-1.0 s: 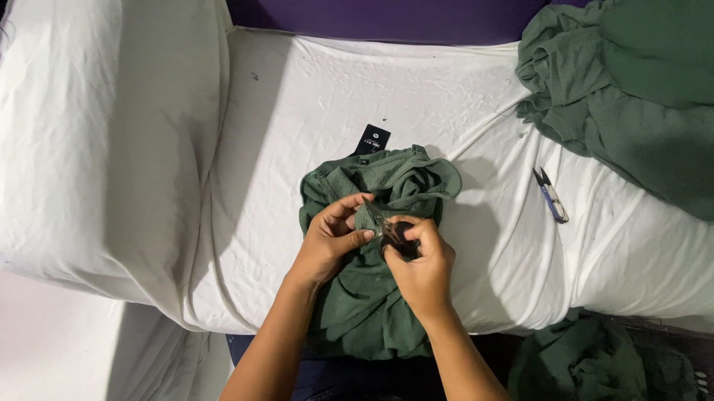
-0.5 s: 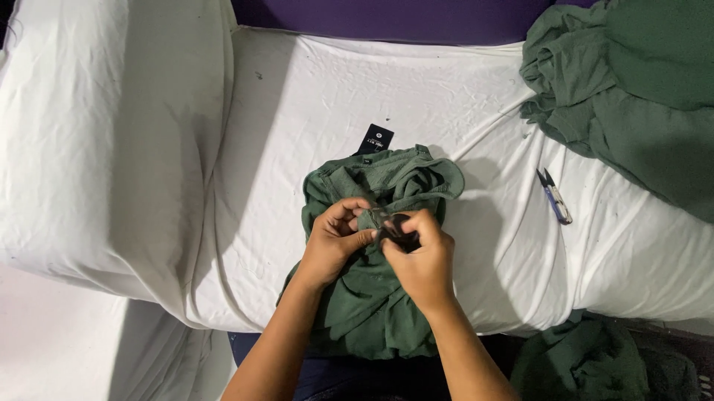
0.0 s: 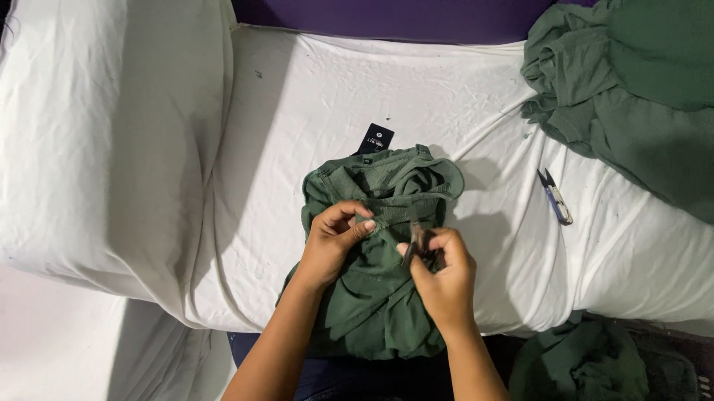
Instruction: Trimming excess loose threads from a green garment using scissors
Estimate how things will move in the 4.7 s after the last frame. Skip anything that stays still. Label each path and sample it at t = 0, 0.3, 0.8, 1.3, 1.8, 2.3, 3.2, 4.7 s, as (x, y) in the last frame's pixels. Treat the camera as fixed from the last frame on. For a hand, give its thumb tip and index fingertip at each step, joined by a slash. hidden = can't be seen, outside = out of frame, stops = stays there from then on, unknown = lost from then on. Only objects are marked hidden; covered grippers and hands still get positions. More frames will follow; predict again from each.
black-handled scissors: (417, 243) (406, 254) (401, 249) (404, 255) (409, 251) (384, 233) (415, 249) (417, 251)
left hand: (375, 224)/(369, 216) (372, 220)/(370, 209) (371, 222)/(373, 199) (373, 227)/(373, 197) (375, 231)/(374, 199) (384, 234)/(379, 203) (378, 231)/(380, 208) (380, 235)/(383, 208)
right hand: (397, 245)/(428, 251) (394, 275)/(429, 264) (400, 274)/(430, 268) (396, 282)/(433, 273) (406, 271)/(434, 275) (385, 237)/(401, 234) (415, 278)/(444, 261) (434, 274)/(453, 262)

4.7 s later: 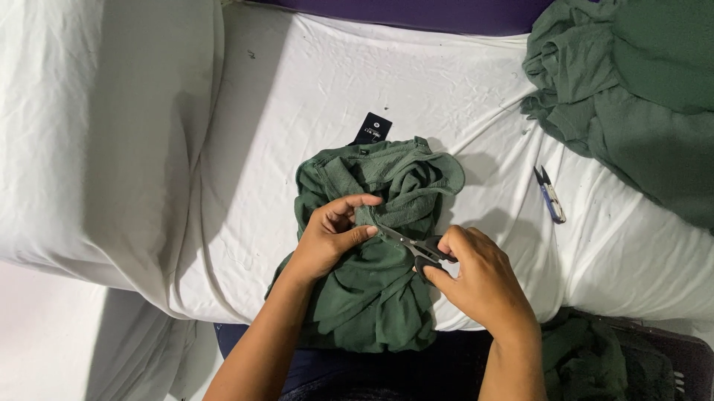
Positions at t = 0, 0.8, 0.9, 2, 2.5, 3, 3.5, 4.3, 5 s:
black-handled scissors: (413, 246) (396, 226) (406, 224) (411, 225) (373, 225) (389, 231) (403, 224) (383, 225) (391, 227)
left hand: (376, 229)/(380, 202) (385, 228)/(383, 199) (382, 228)/(380, 200) (380, 227)/(375, 203) (378, 228)/(374, 209) (382, 228)/(375, 209) (379, 234)/(374, 212) stops
right hand: (428, 270)/(449, 259) (381, 231)/(406, 231) (389, 225)/(416, 228) (398, 228)/(421, 234) (388, 229)/(395, 233) (385, 236)/(402, 232) (399, 235)/(415, 235) (388, 237)/(404, 232) (389, 235)/(408, 236)

